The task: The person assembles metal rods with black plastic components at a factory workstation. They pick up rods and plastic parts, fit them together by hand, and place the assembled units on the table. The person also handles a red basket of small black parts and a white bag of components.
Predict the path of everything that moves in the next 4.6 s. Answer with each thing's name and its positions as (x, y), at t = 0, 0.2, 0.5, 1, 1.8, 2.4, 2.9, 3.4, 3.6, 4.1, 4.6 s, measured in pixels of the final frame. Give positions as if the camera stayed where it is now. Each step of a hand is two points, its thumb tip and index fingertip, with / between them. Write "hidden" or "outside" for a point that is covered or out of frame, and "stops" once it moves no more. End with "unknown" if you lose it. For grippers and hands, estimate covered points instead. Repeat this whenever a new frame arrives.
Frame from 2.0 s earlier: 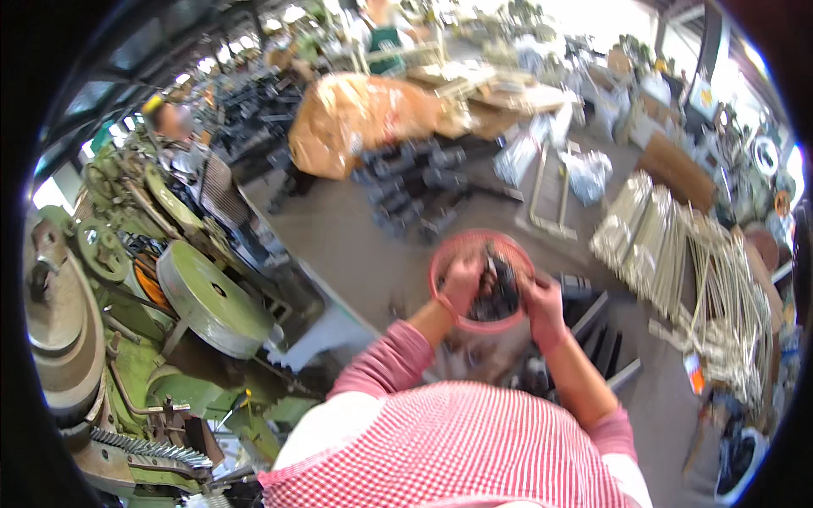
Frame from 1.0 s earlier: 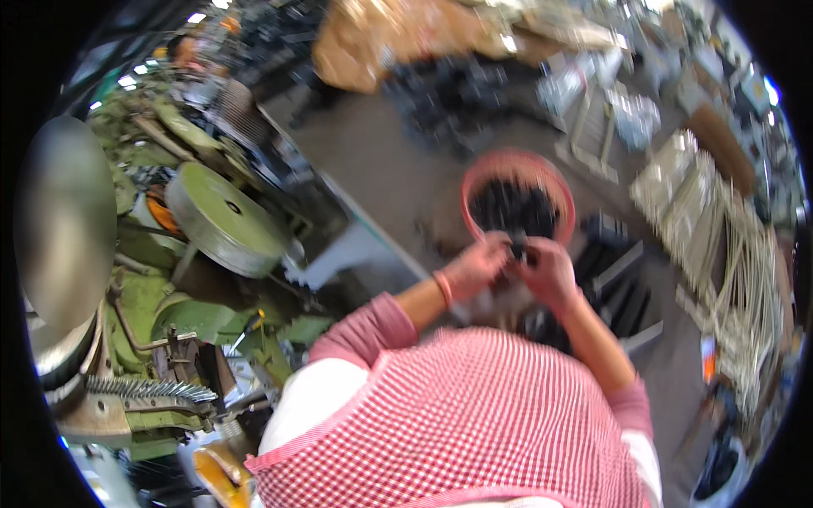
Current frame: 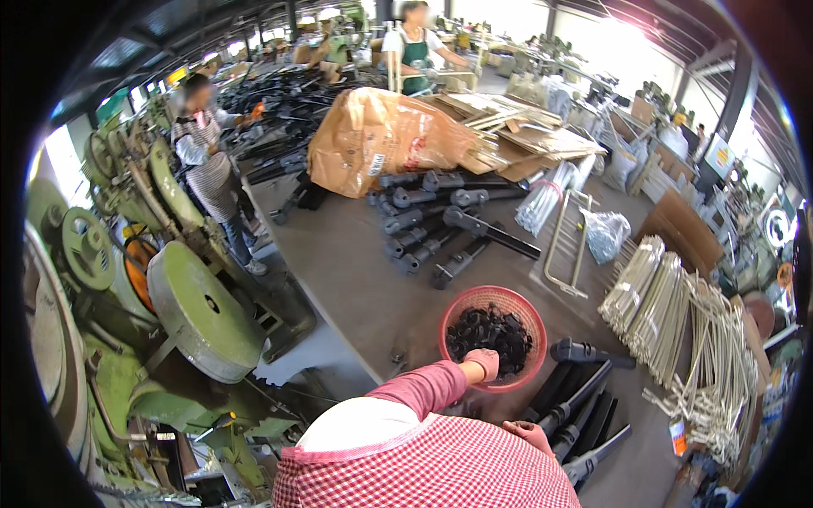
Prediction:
small black plastic clip: hidden (506, 352) (509, 339) (508, 393) (415, 403) hidden hidden hidden hidden hidden hidden
small black plastic clip: hidden hidden hidden hidden hidden hidden hidden (474, 336) (483, 314) (486, 319) (497, 301)
handful of small metal springs: hidden hidden hidden hidden hidden hidden hidden (503, 360) (504, 349) (511, 336) (517, 319)
left hand: (492, 370)/(489, 366) (510, 356)/(503, 359) (494, 353)/(502, 352) (497, 402)/(499, 396) (415, 408)/(412, 398) (477, 348)/(479, 337) (464, 347)/(467, 345) (470, 342)/(471, 338) (480, 321)/(484, 322) (493, 327)/(496, 326) (504, 312)/(509, 309)
right hand: (509, 422)/(505, 426) (518, 397)/(515, 397) (540, 369)/(538, 360) (518, 407)/(513, 397) (498, 423)/(497, 414) (506, 386)/(516, 369) (476, 375)/(506, 352) (497, 361)/(506, 357) (507, 347)/(506, 344) (515, 328)/(515, 328) (510, 314)/(506, 316)

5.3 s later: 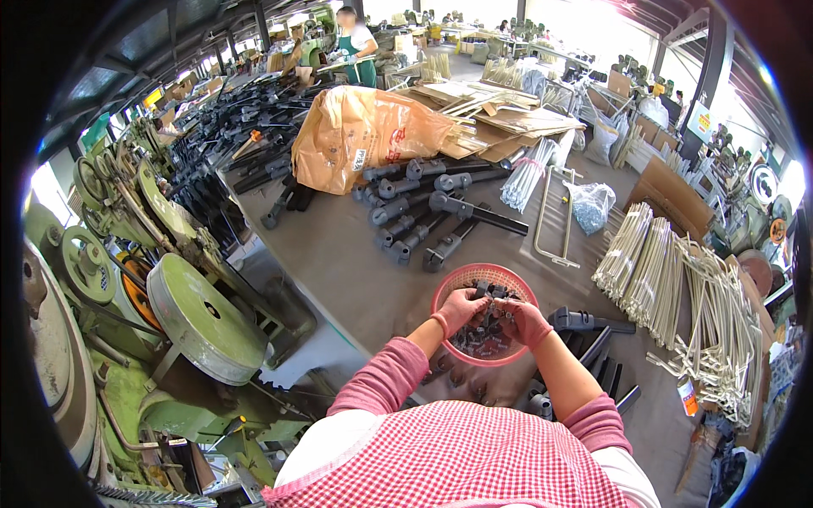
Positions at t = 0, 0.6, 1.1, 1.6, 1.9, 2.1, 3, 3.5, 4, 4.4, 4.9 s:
small black plastic clip: (480, 291) (463, 297) (479, 308) (486, 303) (489, 303) (492, 307) (408, 383) (417, 356) hidden hidden hidden
small black plastic clip: hidden hidden hidden hidden hidden hidden hidden hidden (469, 312) (499, 324) (489, 367)
handful of small metal springs: (502, 306) (492, 304) (500, 318) (517, 318) (510, 323) (518, 327) (473, 388) (508, 377) (530, 354) (514, 338) (501, 376)
left hand: (489, 300)/(489, 303) (472, 299)/(471, 303) (488, 314)/(487, 306) (491, 302)/(489, 313) (498, 311)/(496, 321) (495, 317)/(498, 330) (413, 390)/(412, 386) (425, 359)/(421, 348) (477, 315)/(465, 316) (484, 331)/(489, 326) (476, 374)/(483, 369)
right hand: (500, 300)/(499, 304) (486, 306)/(491, 301) (501, 312)/(497, 312) (522, 311)/(515, 309) (515, 324)/(505, 317) (513, 327)/(508, 320) (473, 383)/(468, 389) (508, 363)/(499, 373) (528, 351)/(521, 351) (512, 338)/(508, 333) (494, 375)/(491, 371)

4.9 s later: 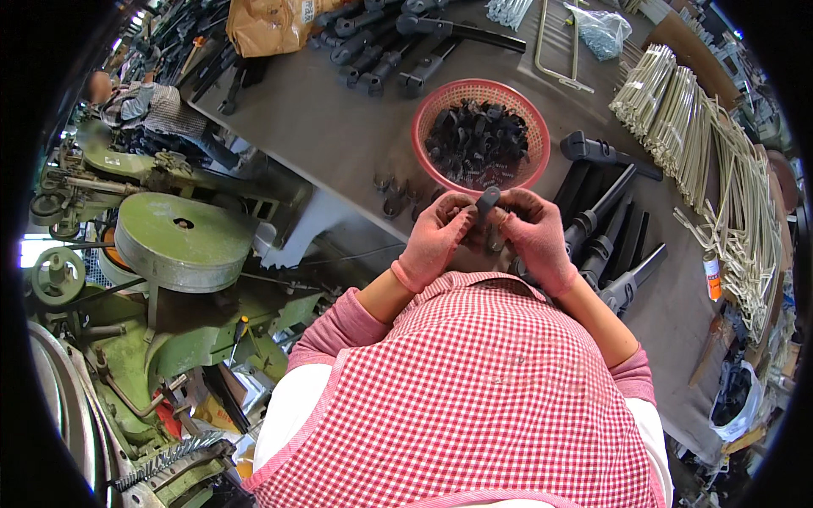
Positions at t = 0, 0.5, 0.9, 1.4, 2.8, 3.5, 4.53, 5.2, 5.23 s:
small black plastic clip: (486, 202) (451, 244) hidden hidden hidden hidden hidden hidden hidden
small black plastic clip: hidden hidden hidden (470, 148) (484, 219) hidden hidden hidden hidden
small black plastic clip: hidden hidden hidden hidden hidden hidden (459, 125) (513, 147) (509, 145)
handful of small metal springs: (503, 213) (513, 227) (539, 219) (547, 216) hidden (553, 229) (539, 183) (536, 172) (534, 172)
left hand: (470, 212)/(479, 204) (454, 250)/(452, 237) (470, 169)/(472, 170) (467, 164)/(472, 157) (463, 220)/(472, 213) (449, 170)/(453, 166) (467, 130)/(468, 132) (522, 172)/(530, 163) (519, 170)/(527, 161)
right hand: (493, 213)/(489, 207) (510, 211)/(497, 215) (541, 206)/(532, 208) (549, 201)/(543, 203) (490, 233)/(491, 217) (559, 217)/(554, 210) (553, 179)/(544, 180) (555, 172)/(543, 171) (551, 172)/(539, 172)

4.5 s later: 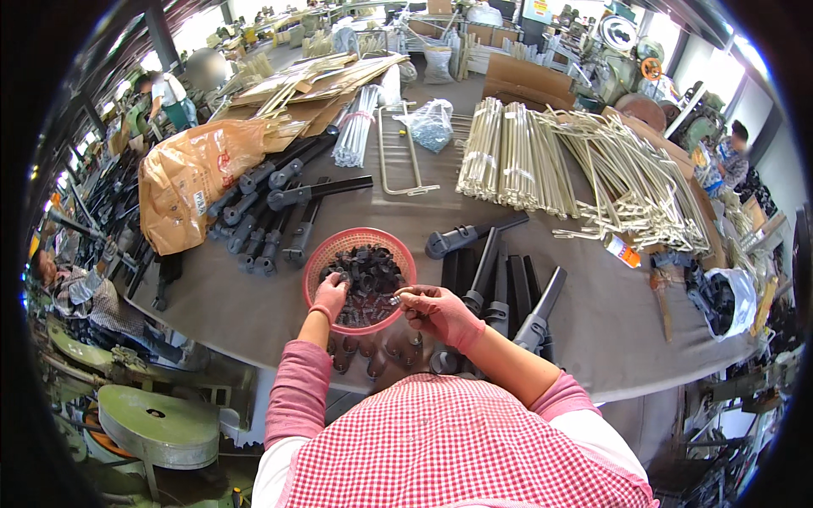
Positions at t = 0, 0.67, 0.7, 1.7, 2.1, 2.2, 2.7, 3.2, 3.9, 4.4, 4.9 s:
small black plastic clip: (340, 277) (368, 284) (365, 285) (359, 278) (352, 270) (352, 269) (350, 266) (354, 270) (364, 271) (390, 287) (369, 313)
handful of small metal springs: (399, 301) (390, 295) (388, 296) (383, 283) (375, 274) (372, 274) (385, 267) (387, 279) stops
left hand: (348, 279)/(350, 280) (382, 300)/(386, 290) (379, 300)/(383, 289) (370, 278)/(375, 279) (365, 269)/(371, 269) (366, 270)/(371, 271) (355, 262)/(360, 262) (354, 276)/(348, 272) (363, 280)/(375, 277) (383, 288)/(395, 287) (366, 322)/(361, 286)
right hand: (407, 292)/(402, 296) (402, 288)/(396, 292) (399, 290)/(393, 294) (380, 287)/(379, 285) (375, 277)/(376, 276) (375, 276)/(375, 277) (385, 256)/(384, 260) (391, 281)/(387, 276) (391, 277)/(385, 272) (396, 270)/(392, 268) (398, 272)/(393, 268)

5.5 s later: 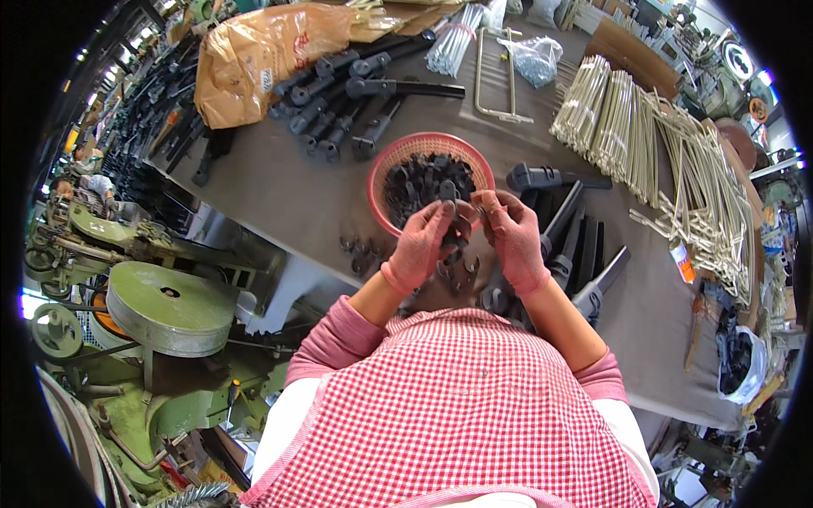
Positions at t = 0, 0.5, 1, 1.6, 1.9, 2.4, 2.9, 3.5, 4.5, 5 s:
small black plastic clip: (447, 194) (450, 232) (424, 300) (407, 281) hidden hidden hidden hidden hidden hidden
small black plastic clip: hidden hidden (415, 337) (409, 317) (407, 310) (421, 272) (436, 237) (435, 232) (403, 273) (358, 236)
handful of small metal springs: (478, 201) hidden hidden (464, 280) (480, 268) (473, 272) (457, 244) (456, 244) (447, 275) (462, 236)
left hand: (448, 202)/(470, 213) (439, 242)/(449, 242) (413, 307)/(421, 300) (410, 289)/(401, 278) (408, 313)/(406, 303) (415, 285)/(420, 281) (445, 252)/(451, 245) (443, 248)/(449, 242) (393, 281)/(393, 274) (367, 236)/(366, 228)
right hand: (489, 195)/(475, 201) (456, 243)/(450, 244) (428, 302)/(424, 306) (472, 275)/(468, 275) (486, 266)/(478, 264) (475, 268)/(469, 268) (461, 247)/(457, 237) (467, 245)/(455, 239) (451, 266)/(444, 279) (474, 236)/(462, 238)

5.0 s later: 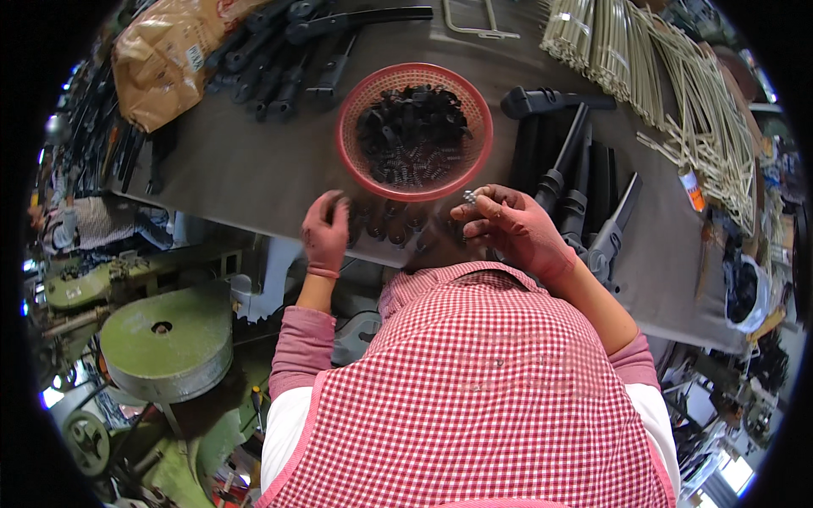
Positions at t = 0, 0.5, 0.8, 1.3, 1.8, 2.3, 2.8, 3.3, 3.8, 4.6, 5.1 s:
small black plastic clip: hidden hidden hidden hidden (411, 108) (480, 165) (468, 183) (310, 222) (319, 169) stops
small black plastic clip: hidden hidden hidden hidden hidden hidden hidden hidden hidden (455, 112) (515, 161)
handful of small metal springs: (470, 197) (462, 203) (454, 216) (460, 191) (491, 159) (493, 173) hidden hidden hidden hidden hidden
small metal spring: hidden hidden hidden hidden (505, 140) hidden hidden hidden (468, 81) (479, 115) hidden
left hand: (349, 204)/(346, 194) (452, 210)/(460, 197) (446, 221)/(452, 211) (440, 184)/(443, 176) (409, 123)/(410, 118) (454, 176)/(463, 170) (452, 205)/(455, 198) (325, 234)/(320, 232) (330, 180)/(324, 177) (438, 124)/(450, 125) (502, 165)/(507, 159)
right hand: (486, 198)/(469, 199) (474, 208)/(460, 215) (461, 225)/(452, 224) (475, 188)/(464, 185) (507, 160)/(490, 157) (493, 183)/(483, 168) (471, 196)/(462, 195) (468, 54)/(454, 43) (469, 96)/(462, 87) (492, 123)/(485, 114) (506, 191)/(512, 170)

